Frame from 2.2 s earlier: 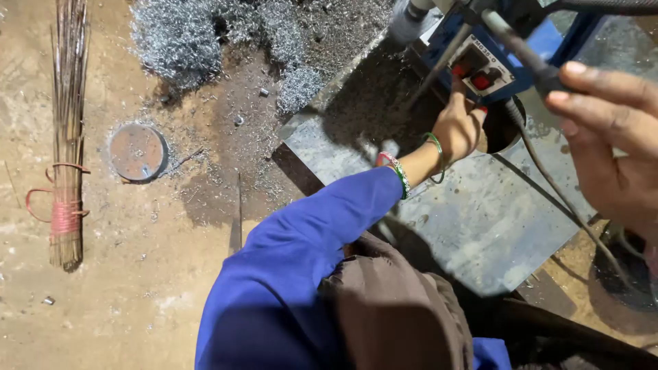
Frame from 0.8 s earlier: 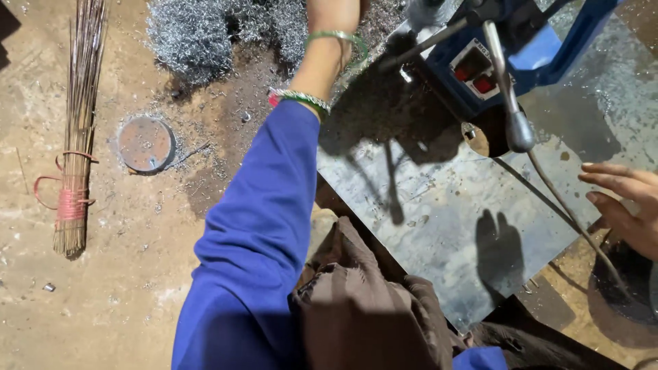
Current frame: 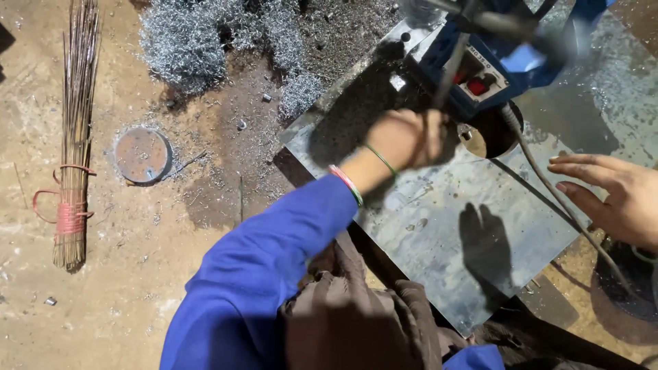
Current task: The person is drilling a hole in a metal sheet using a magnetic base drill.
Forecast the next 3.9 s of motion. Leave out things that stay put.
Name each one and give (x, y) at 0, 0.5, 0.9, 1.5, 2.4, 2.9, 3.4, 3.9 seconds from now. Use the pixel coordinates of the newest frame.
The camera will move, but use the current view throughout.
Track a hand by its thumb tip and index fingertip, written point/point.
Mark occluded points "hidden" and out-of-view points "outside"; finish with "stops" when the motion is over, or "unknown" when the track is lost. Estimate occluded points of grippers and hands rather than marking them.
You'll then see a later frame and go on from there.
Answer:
blue magnetic base drill with three-spoke feed handle: (499, 43) (491, 41) (493, 41) (491, 39) (492, 14) (510, 12) (516, 17) (516, 17)
left hand: (439, 131)/(436, 124) outside/(383, 1) (495, 169)/(503, 154) (415, 98)/(417, 93) outside (445, 17)/outside (424, 16)/(426, 7) (427, 24)/outside
right hand: (562, 186)/(556, 166) (560, 190)/(553, 172) (557, 182)/(551, 165) (544, 171)/(573, 113) (510, 175)/(541, 110) (514, 175)/(548, 111) (520, 177)/(554, 111) (523, 175)/(559, 106)

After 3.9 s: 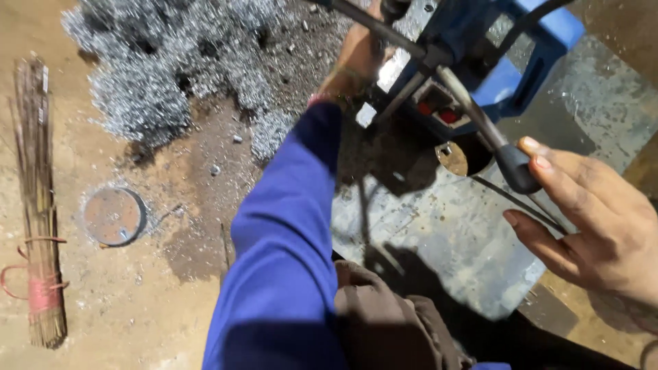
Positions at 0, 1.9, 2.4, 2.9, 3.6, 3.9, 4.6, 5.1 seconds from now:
blue magnetic base drill with three-spoke feed handle: (473, 60) (470, 83) (459, 89) (460, 102) (429, 133) (426, 132) (438, 140) (431, 151)
right hand: (511, 216)/(533, 153) (461, 115)/(489, 92) (453, 124)/(487, 85) (452, 149)/(499, 109) (408, 182)/(457, 150) (421, 185)/(452, 157) (452, 177)/(483, 141) (437, 178)/(467, 148)

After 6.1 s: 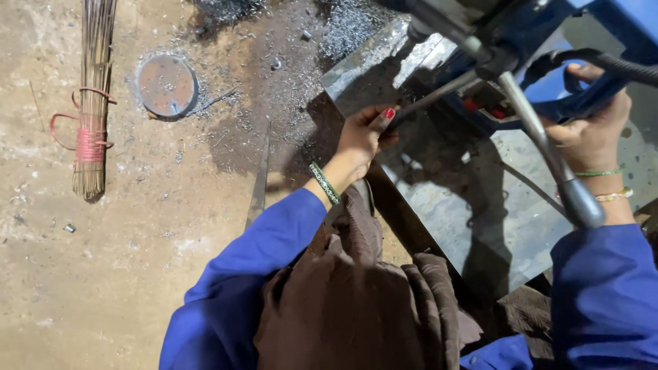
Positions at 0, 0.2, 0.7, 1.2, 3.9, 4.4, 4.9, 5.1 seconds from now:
blue magnetic base drill with three-spoke feed handle: (535, 57) (539, 62) (539, 64) (533, 67) (533, 80) (539, 74) (533, 77) (531, 73)
left hand: (388, 111)/(398, 110) (382, 87)/(389, 88) (385, 91)/(390, 90) (404, 125)/(409, 118) (427, 147)/(421, 125) (389, 111)/(394, 97) (389, 135)/(402, 111) (390, 118)/(401, 95)
right hand: (539, 110)/(576, 82) (532, 115)/(578, 88) (534, 115)/(579, 85) (535, 125)/(583, 88) unknown

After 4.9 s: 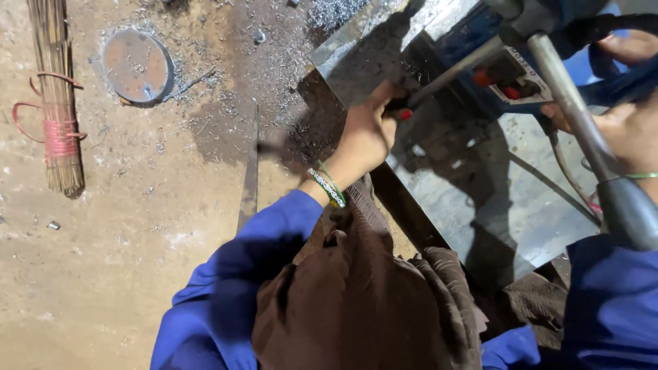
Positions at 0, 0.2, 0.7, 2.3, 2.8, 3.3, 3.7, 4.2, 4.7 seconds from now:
blue magnetic base drill with three-spoke feed handle: (555, 46) (552, 41) (566, 54) (566, 37) (544, 51) (544, 35) (568, 3) (401, 37) outside
left hand: (384, 119)/(398, 91) (384, 100)/(397, 72) unknown
right hand: (548, 109)/(619, 42) (556, 109)/(617, 48) (527, 118)/(592, 78) unknown

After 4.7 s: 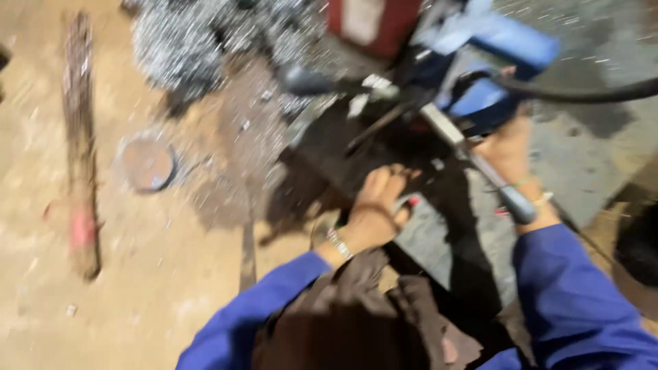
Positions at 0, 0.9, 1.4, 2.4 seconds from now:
blue magnetic base drill with three-spoke feed handle: (458, 67) (449, 77) (454, 81) (454, 85)
left hand: (407, 207)/(410, 172) (431, 181)/(432, 165) (335, 110)/(328, 97) (406, 190)/(398, 177)
right hand: (465, 120)/(485, 96) (451, 137)/(494, 92) (458, 139)/(510, 86) (449, 135)/(496, 89)

